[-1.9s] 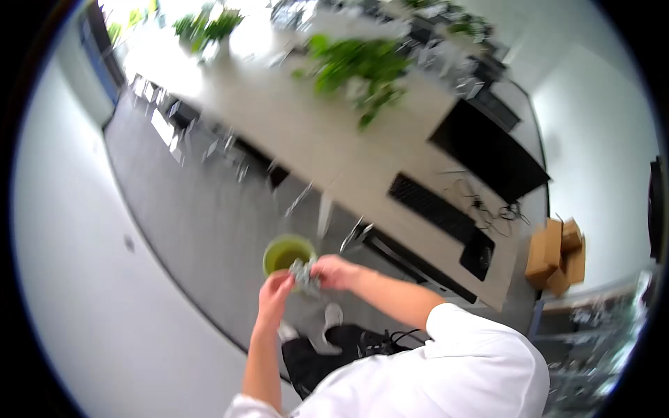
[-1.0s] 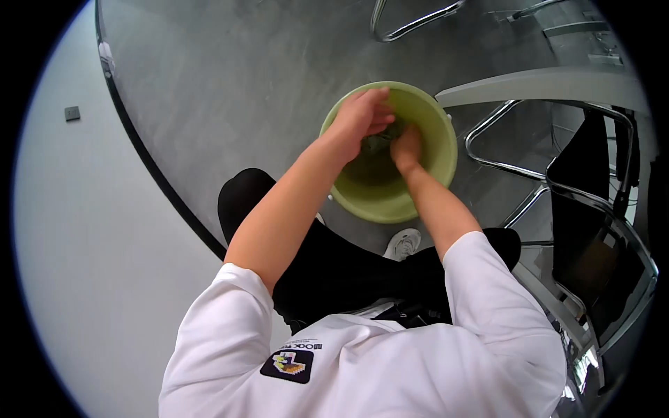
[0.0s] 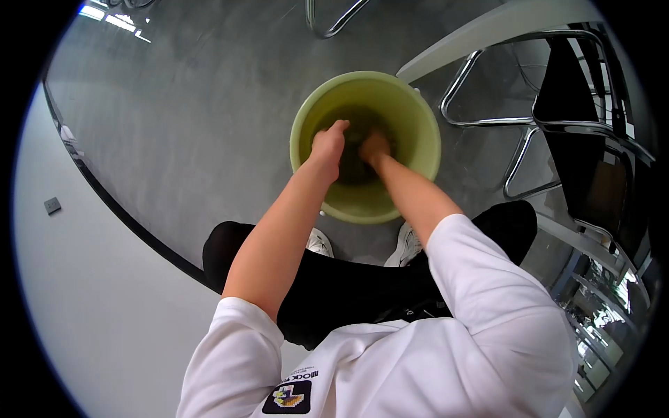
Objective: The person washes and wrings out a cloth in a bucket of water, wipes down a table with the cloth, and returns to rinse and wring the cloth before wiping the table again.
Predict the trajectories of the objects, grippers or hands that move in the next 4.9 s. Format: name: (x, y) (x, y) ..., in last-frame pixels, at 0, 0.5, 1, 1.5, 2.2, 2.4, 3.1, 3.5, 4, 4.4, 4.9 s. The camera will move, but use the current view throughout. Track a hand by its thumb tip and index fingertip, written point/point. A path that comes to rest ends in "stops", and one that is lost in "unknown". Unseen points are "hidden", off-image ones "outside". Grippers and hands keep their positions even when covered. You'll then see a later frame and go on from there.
gray-green cloth: (356, 143) (349, 156) hidden hidden hidden hidden (344, 152) (348, 149) (352, 146) (345, 151) (346, 143)
left hand: (347, 121)/(340, 129) (344, 122)/(351, 135) (335, 130)/(350, 130) (334, 129)/(329, 139) (335, 126)/(356, 131) (332, 130)/(347, 134) (328, 125)/(335, 138) (335, 127)/(352, 131) (339, 130)/(335, 141) (332, 125)/(329, 137) (340, 123)/(351, 132)
right hand: (364, 143)/(371, 137) (352, 148)/(345, 151) (336, 129)/(337, 142) (353, 148)/(360, 145) (339, 130)/(340, 142) (337, 134)/(338, 144) (344, 152)/(343, 150) (340, 131)/(339, 150) (355, 127)/(367, 131) (347, 153)/(353, 146) (348, 131)/(346, 136)

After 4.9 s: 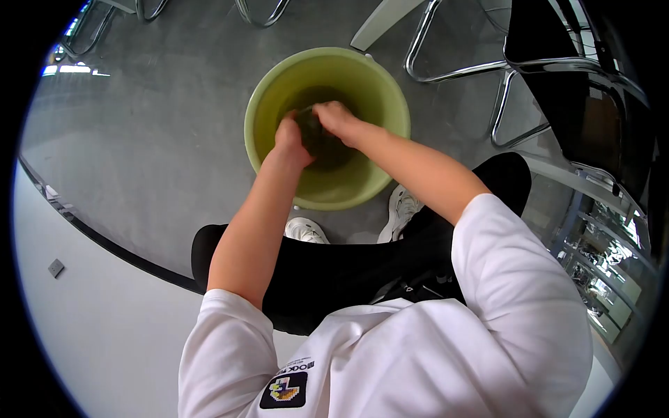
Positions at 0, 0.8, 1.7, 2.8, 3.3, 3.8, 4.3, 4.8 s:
gray-green cloth: (309, 124) (302, 108) (301, 137) (303, 142) hidden hidden hidden (307, 122)
left hand: (295, 106)/(312, 112) (294, 118)/(307, 112) (290, 116)/(312, 118) (287, 117)/(303, 121) (284, 122)/(296, 119) (282, 111)/(287, 123) (289, 108)/(308, 107) (282, 124)/(285, 128)
right hand: (309, 112)/(309, 117) (295, 115)/(301, 120) (302, 120)/(298, 126) (293, 125)/(290, 135) (285, 118)/(289, 132) (317, 127)/(325, 120) (291, 106)/(296, 121) (317, 100)/(320, 111)

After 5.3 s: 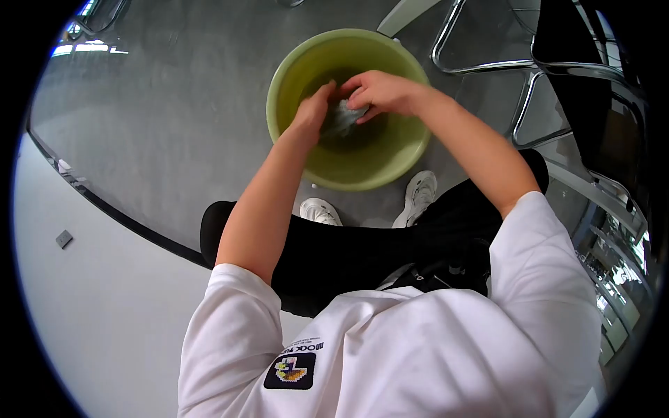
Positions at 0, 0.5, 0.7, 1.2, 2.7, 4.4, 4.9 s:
gray-green cloth: (346, 115) (344, 104) (354, 105) (350, 123) (365, 125) hidden outside
left hand: (328, 83)/(334, 91) (334, 79)/(352, 85) (348, 94)/(361, 97) (360, 109)/(367, 108) (376, 143)/(372, 139) unknown
right hand: (352, 106)/(339, 97) (357, 108)/(352, 87) (370, 111)/(355, 84) (367, 117)/(343, 85) (362, 117)/(363, 112) unknown

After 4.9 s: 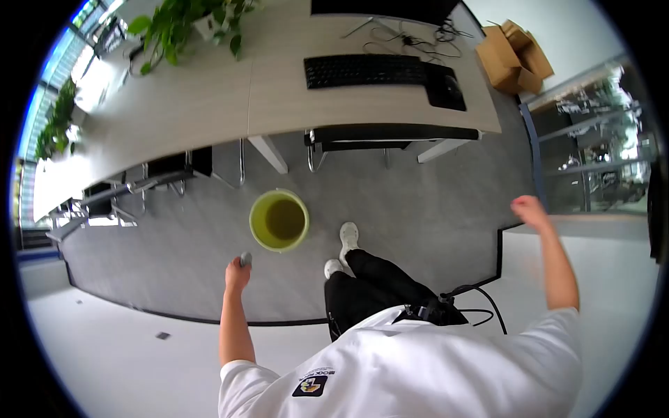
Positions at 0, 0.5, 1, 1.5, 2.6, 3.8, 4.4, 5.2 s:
gray-green cloth: (246, 259) (252, 302) (482, 193) (583, 160) (536, 17) outside outside outside
left hand: (247, 265)/(244, 266) (258, 309)/(247, 300) (488, 200)/(475, 194) (584, 163)/(578, 155) (535, 19)/(531, 16) outside outside outside
right hand: (514, 206)/(514, 204) (500, 284)/(498, 284) (534, 260)/(532, 259) (588, 167)/(583, 163) (542, 20)/(541, 20) outside outside outside

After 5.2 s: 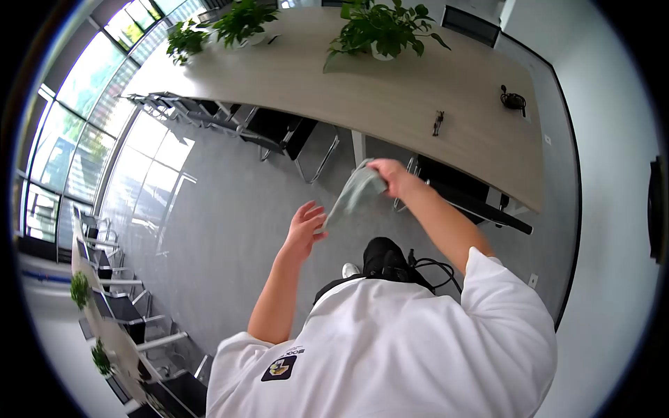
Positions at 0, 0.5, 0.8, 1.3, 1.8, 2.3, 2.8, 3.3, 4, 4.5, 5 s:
gray-green cloth: (358, 191) (376, 96) (373, 98) (415, 84) (359, 81) (408, 64) (361, 59) (298, 72) (286, 90) (401, 96) (317, 92)
left hand: (322, 214)/(315, 201) (336, 125)/(335, 122) (342, 117)/(342, 118) (334, 111)/(337, 111) (337, 111)/(340, 108) (333, 114)/(334, 114) (320, 105)/(322, 105) (319, 109)/(323, 108) (306, 105)/(308, 102) (296, 85)/(299, 80) (217, 110)/(218, 102)
right hand: (365, 165)/(360, 169) (367, 111)/(371, 102) (368, 104)/(375, 92) (407, 74)/(419, 75) (355, 87)/(358, 77) (403, 63)/(405, 57) (356, 51)/(359, 48) (295, 80)/(293, 72) (281, 99)/(278, 90) (392, 98)/(407, 95) (306, 95)/(322, 89)

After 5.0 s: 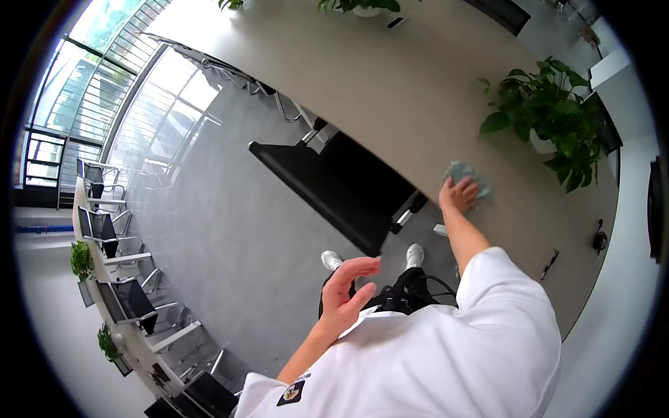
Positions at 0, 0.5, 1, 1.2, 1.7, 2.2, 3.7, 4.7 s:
gray-green cloth: (464, 182) (403, 147) (375, 116) (319, 85) (289, 67) (330, 34) (342, 27) (323, 37)
left hand: (373, 286)/(373, 263) (215, 251)/(214, 232) (186, 131)/(193, 122) (183, 102)/(191, 95) (189, 60)/(199, 54) (229, 29)/(240, 28) (233, 36)/(240, 35) (198, 45)/(206, 40)
right hand: (450, 179)/(471, 177) (385, 146)/(408, 141) (359, 111)/(382, 112) (304, 86)/(323, 78) (275, 72)/(290, 61) (319, 35)/(331, 26) (348, 23)/(356, 18) (317, 36)/(328, 29)

